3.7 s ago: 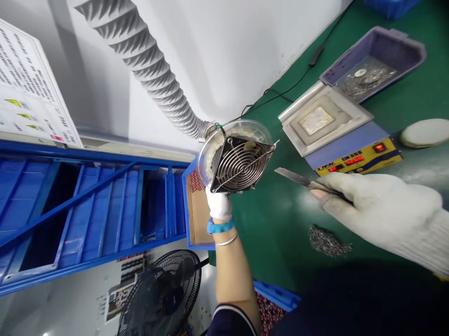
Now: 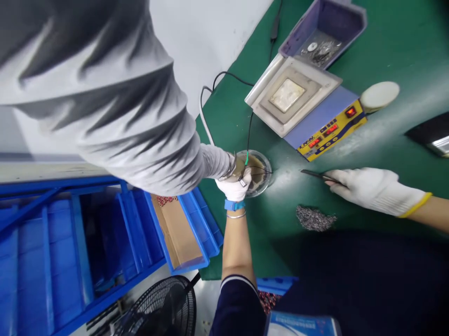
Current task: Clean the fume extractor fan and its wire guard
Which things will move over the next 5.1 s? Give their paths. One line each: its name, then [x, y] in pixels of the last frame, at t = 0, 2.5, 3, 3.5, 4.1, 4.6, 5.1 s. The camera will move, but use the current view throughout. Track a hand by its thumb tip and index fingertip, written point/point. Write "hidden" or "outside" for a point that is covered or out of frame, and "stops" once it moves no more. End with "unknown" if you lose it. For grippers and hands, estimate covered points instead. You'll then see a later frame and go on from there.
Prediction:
fume extractor fan with wire guard and clear hood: [253, 173] [242, 162] [239, 165] [242, 164] [241, 165] [240, 162] [235, 164]
left hand: [248, 167]/[227, 161] [222, 149]/[207, 144] [223, 150]/[208, 145] [227, 148]/[210, 143] [223, 148]/[204, 147] [221, 147]/[217, 148] [217, 147]/[216, 149]

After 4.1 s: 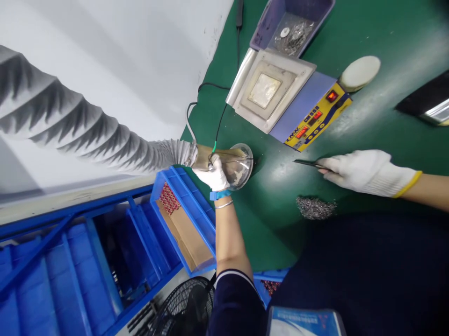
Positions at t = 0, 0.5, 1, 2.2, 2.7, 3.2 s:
fume extractor fan with wire guard and clear hood: [235, 166] [234, 163] [229, 165] [228, 166] [205, 156] [175, 143]
flat metal scraper blade: [313, 164] [312, 163] [311, 164] [312, 165] [268, 172] [199, 139]
left hand: [215, 153]/[196, 154] [212, 152]/[209, 152] [208, 152]/[209, 154] [200, 154]/[201, 152] unknown
right hand: [320, 170]/[321, 163] [320, 170]/[321, 164] [320, 171]/[320, 165] [320, 171]/[320, 164] [276, 177]/[272, 172] [191, 128]/[200, 132]

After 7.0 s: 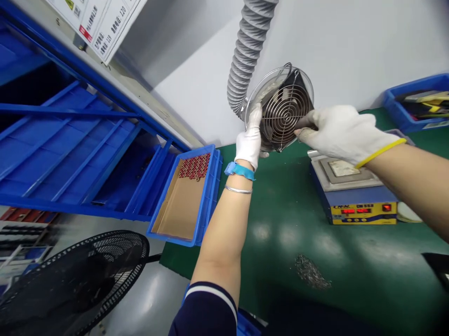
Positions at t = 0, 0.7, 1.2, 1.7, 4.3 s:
fume extractor fan with wire guard and clear hood: [281, 110] [284, 111] [284, 113] [287, 114] [296, 137]
flat metal scraper blade: [302, 123] [308, 117] [308, 124] [315, 126] hidden
left hand: [255, 105]/[262, 113] [261, 108]/[265, 118] [265, 115]/[266, 123] [273, 138]/[265, 138] [265, 155]/[268, 151]
right hand: [294, 132]/[300, 130] [306, 126]/[306, 119] [307, 133]/[301, 129] [305, 134]/[313, 134] unknown

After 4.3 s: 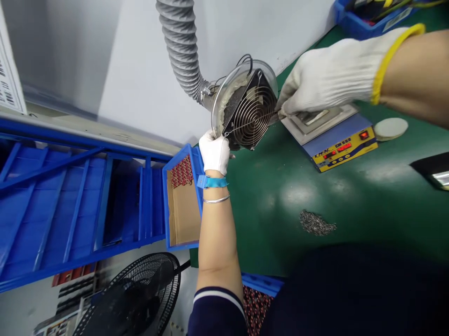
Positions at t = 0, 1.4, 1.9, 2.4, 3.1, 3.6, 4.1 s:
fume extractor fan with wire guard and clear hood: [247, 107] [247, 106] [246, 110] [245, 113] [245, 101] [227, 115] [225, 115]
flat metal scraper blade: hidden [276, 113] [268, 127] [265, 135] [279, 180] [279, 180] [285, 187]
left hand: [227, 139]/[228, 134] [226, 139]/[228, 135] [226, 136]/[225, 135] [225, 135]/[226, 136] [224, 135]/[228, 132] [208, 137]/[212, 135] [207, 138]/[211, 136]

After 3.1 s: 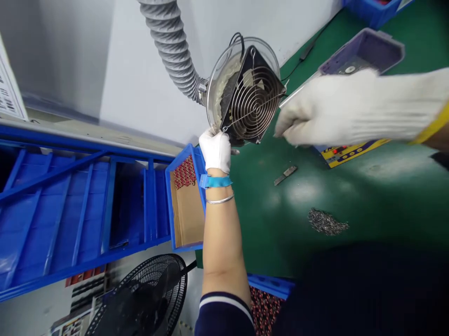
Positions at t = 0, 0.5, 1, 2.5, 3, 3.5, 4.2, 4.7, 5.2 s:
fume extractor fan with wire guard and clear hood: [247, 94] [228, 110] [227, 111] hidden [232, 102] [245, 98] [250, 102] [249, 106] [248, 109]
flat metal scraper blade: [286, 175] [286, 175] [292, 184] [288, 189] [283, 124] [279, 107] [280, 111] [270, 128] [267, 134]
left hand: [226, 131]/[229, 128] [210, 134]/[213, 132] [208, 136]/[212, 134] unknown
right hand: [273, 120]/[291, 128] [280, 193]/[271, 191] [277, 192]/[278, 193] [303, 186]/[307, 187] [296, 122]/[295, 123] [290, 102]/[297, 102] [281, 105]/[298, 96] [278, 125]/[284, 123] [272, 132]/[279, 130]

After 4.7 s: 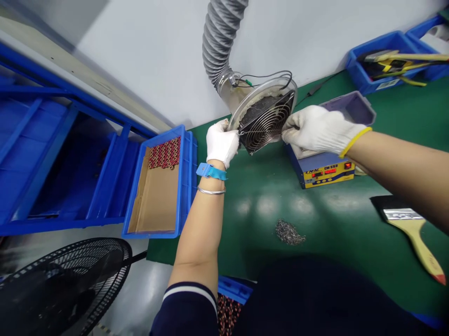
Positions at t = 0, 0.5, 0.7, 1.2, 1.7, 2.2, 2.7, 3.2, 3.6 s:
flat metal scraper blade: [280, 134] [276, 138] [285, 126] [276, 138] [282, 129] [280, 136] [286, 128] [295, 129] [296, 128]
right hand: [283, 136]/[287, 136] [276, 140]/[280, 141] [288, 127]/[298, 127] [273, 140]/[280, 140] [282, 133]/[287, 132] [280, 137]/[284, 137] [311, 122]/[302, 136] [303, 135]/[300, 138] [305, 133]/[301, 148]

